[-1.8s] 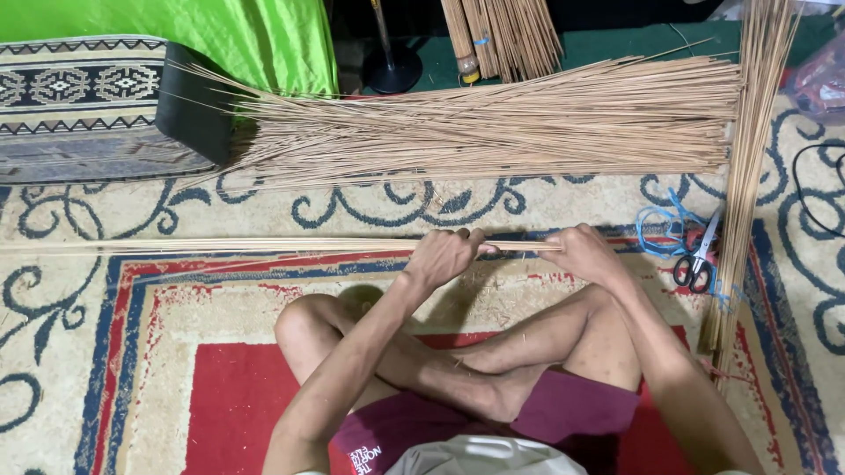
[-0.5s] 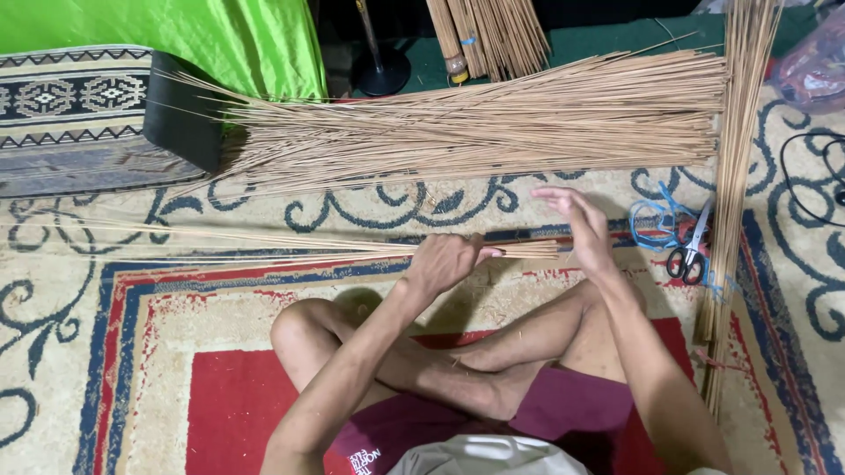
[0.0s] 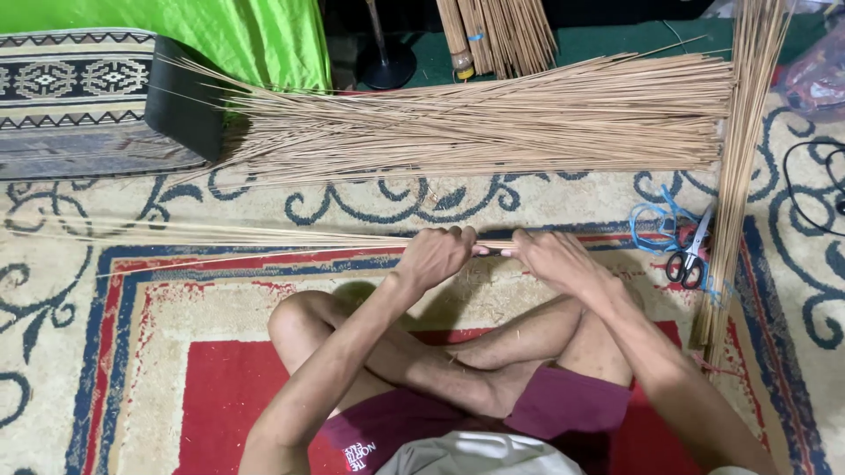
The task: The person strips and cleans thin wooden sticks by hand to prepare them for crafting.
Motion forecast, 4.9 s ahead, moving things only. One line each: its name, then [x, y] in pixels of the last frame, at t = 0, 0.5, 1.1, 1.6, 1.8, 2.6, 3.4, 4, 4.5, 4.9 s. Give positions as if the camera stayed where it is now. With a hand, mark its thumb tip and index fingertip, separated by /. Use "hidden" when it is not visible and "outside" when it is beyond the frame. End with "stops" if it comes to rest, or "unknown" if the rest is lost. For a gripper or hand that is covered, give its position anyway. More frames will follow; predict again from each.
small bundle of thin sticks: [293, 240] [213, 212] [205, 236] [204, 219] [210, 223] [228, 221] [236, 231] stops
single thin wooden stick: hidden hidden hidden hidden hidden hidden hidden [545, 182] [516, 239] [514, 250]
left hand: [479, 252]/[460, 246] [366, 224]/[351, 220] [294, 222]/[297, 232] [339, 230]/[324, 215] [321, 245]/[322, 229] [343, 212]/[339, 206] [425, 132]/[408, 125] [447, 171]/[458, 178] [465, 223]/[480, 247] [444, 247]/[473, 257]
right hand: [511, 251]/[524, 253] [449, 226]/[453, 224] [418, 224]/[423, 221] [412, 227]/[421, 219] [414, 227]/[423, 219] [478, 175]/[480, 174] [549, 121]/[544, 114] [587, 189]/[598, 181] [590, 217]/[584, 217] [584, 224]/[578, 215]

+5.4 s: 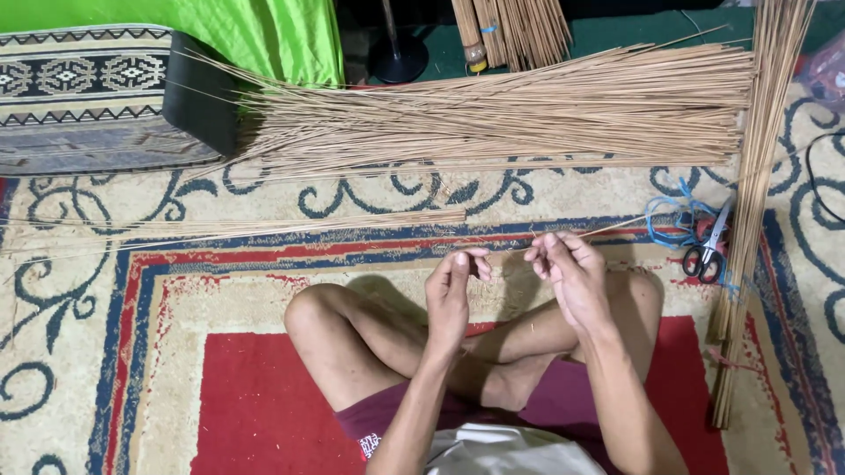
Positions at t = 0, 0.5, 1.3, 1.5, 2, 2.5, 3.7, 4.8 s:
single thin wooden stick: [502, 252] [488, 281] [486, 288] [490, 284] [495, 274] [497, 276] [493, 291] [492, 292]
left hand: [461, 256]/[486, 250] [467, 283]/[471, 277] [491, 284]/[499, 284] [493, 282]/[502, 279] [485, 274]/[494, 277] [487, 275]/[497, 277] [484, 287]/[493, 288] [467, 286]/[496, 290]
right hand: [550, 237]/[536, 240] [561, 270]/[549, 270] [546, 280]/[527, 263] [535, 281]/[519, 260] [548, 273]/[531, 253] [539, 277]/[516, 266] [551, 277]/[527, 278] [548, 281]/[524, 281]

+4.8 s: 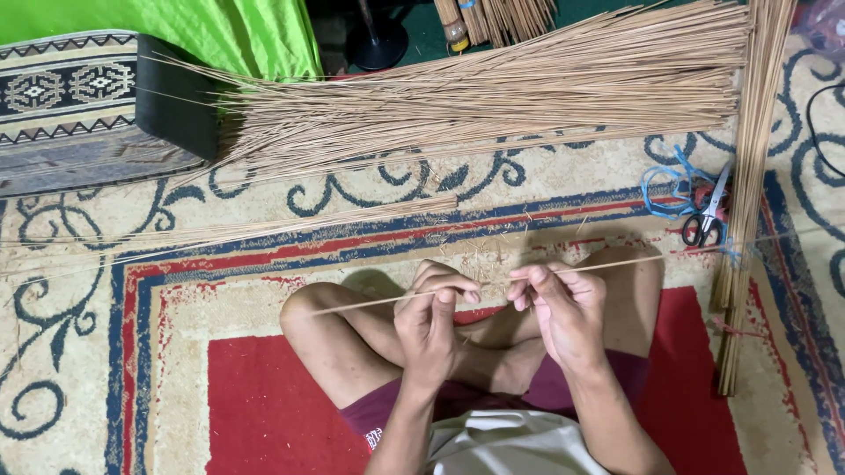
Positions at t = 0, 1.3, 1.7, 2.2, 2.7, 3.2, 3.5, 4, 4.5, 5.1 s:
single thin wooden stick: [478, 285] [483, 280] [480, 285] [478, 284] [476, 280] [473, 276] [472, 276] [470, 279] [465, 274] [466, 281]
left hand: [449, 282]/[479, 284] [467, 282]/[495, 282] [464, 278]/[487, 284] [472, 278]/[489, 286] [455, 273]/[475, 279] [438, 272]/[461, 277] [445, 272]/[467, 276] [457, 274]/[477, 275] [440, 275]/[463, 276] [452, 277]/[474, 281]
right hand: [536, 269]/[512, 270] [543, 272]/[522, 251] [518, 286]/[504, 280] [514, 287]/[502, 288] [536, 271]/[513, 264] [517, 288]/[510, 262] [520, 266]/[502, 267] [520, 261]/[505, 274] [502, 297]/[504, 307] [507, 271]/[496, 282]

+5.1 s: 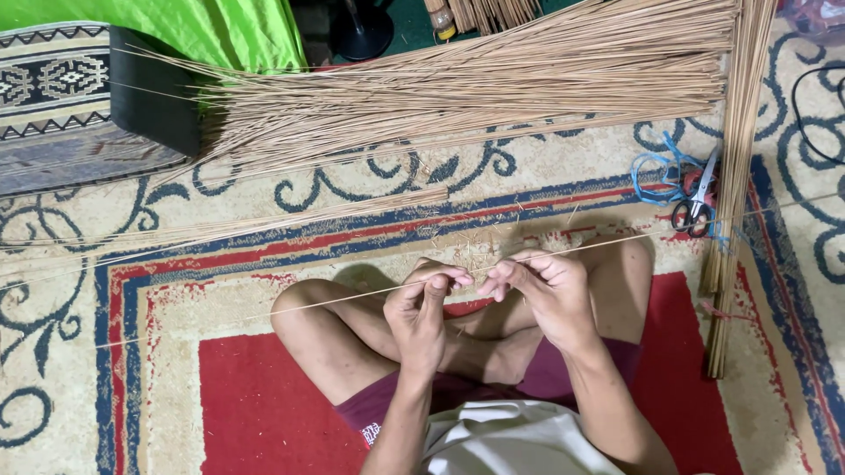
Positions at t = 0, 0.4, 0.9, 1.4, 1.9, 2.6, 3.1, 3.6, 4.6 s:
single thin wooden stick: [457, 274] [447, 293] [440, 275] [430, 272] [425, 273] [421, 277] stops
left hand: [443, 271]/[465, 274] [452, 296]/[473, 290] [397, 279]/[423, 281] [452, 262]/[474, 266] [447, 268]/[464, 271] [444, 272]/[465, 281] [455, 270]/[478, 280] [459, 266]/[477, 268] [455, 266]/[469, 285]
right hand: [499, 263]/[488, 274] [502, 271]/[500, 284] [525, 268]/[501, 235] [509, 267]/[494, 261] [521, 274]/[511, 252] [530, 266]/[515, 279] [549, 251]/[533, 231] [540, 256]/[529, 231] [555, 254]/[546, 227]

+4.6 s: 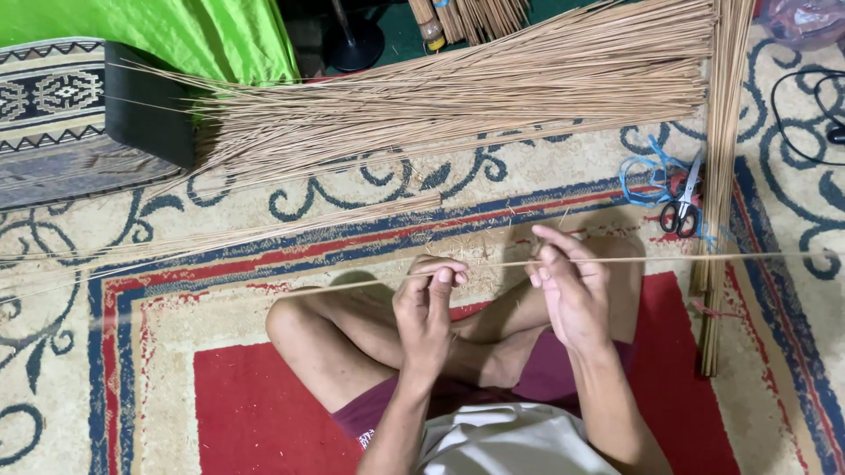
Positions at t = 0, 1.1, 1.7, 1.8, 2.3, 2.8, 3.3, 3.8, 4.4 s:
single thin wooden stick: [409, 276] [401, 275] [386, 286] [380, 280] [364, 300] [352, 285] [347, 283] [339, 284] [311, 286]
left hand: [447, 267]/[460, 285] [434, 265]/[458, 271] [450, 264]/[474, 269] [435, 264]/[463, 269] [439, 268]/[471, 275] [422, 265]/[454, 274] [439, 264]/[465, 270] [442, 265]/[468, 270] [423, 263]/[452, 267]
right hand: [545, 254]/[535, 228] [521, 264]/[508, 258] [519, 262]/[502, 256] [529, 258]/[503, 251] [534, 248]/[509, 257] [498, 278]/[489, 276] [515, 269]/[499, 256] [528, 260]/[509, 262] [527, 265]/[514, 249]

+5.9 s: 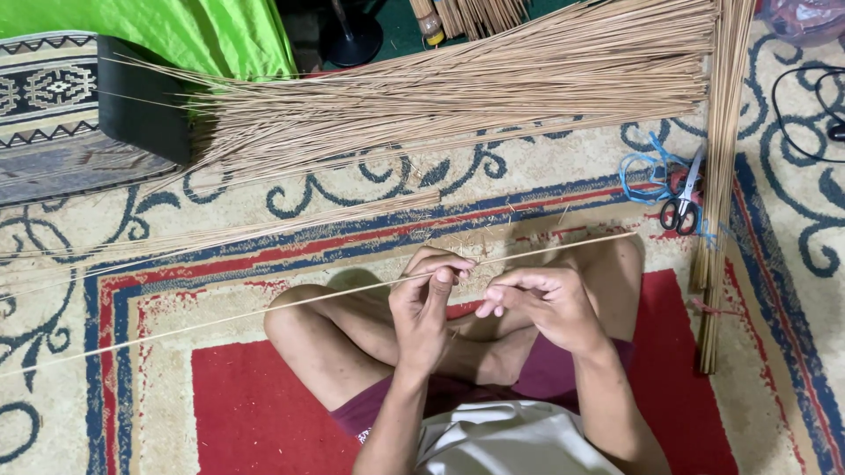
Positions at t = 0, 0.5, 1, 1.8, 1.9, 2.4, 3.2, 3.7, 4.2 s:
single thin wooden stick: [301, 302] [302, 278] [303, 287] [302, 304] [301, 303] [283, 294] [260, 288] stops
left hand: [446, 262]/[472, 265] [495, 269]/[495, 253] [489, 277]/[490, 283] [448, 275]/[467, 275] [448, 277]/[466, 278] [413, 266]/[433, 267] [473, 260]/[488, 258] [460, 261]/[478, 262] [459, 265]/[477, 267]
right hand: [488, 295]/[482, 303] [544, 254]/[518, 256] [543, 262]/[520, 261] [519, 266]/[508, 263] [519, 267]/[509, 271] [562, 258]/[552, 255] [551, 249]/[521, 248] [540, 270]/[517, 256] [549, 262]/[522, 258]

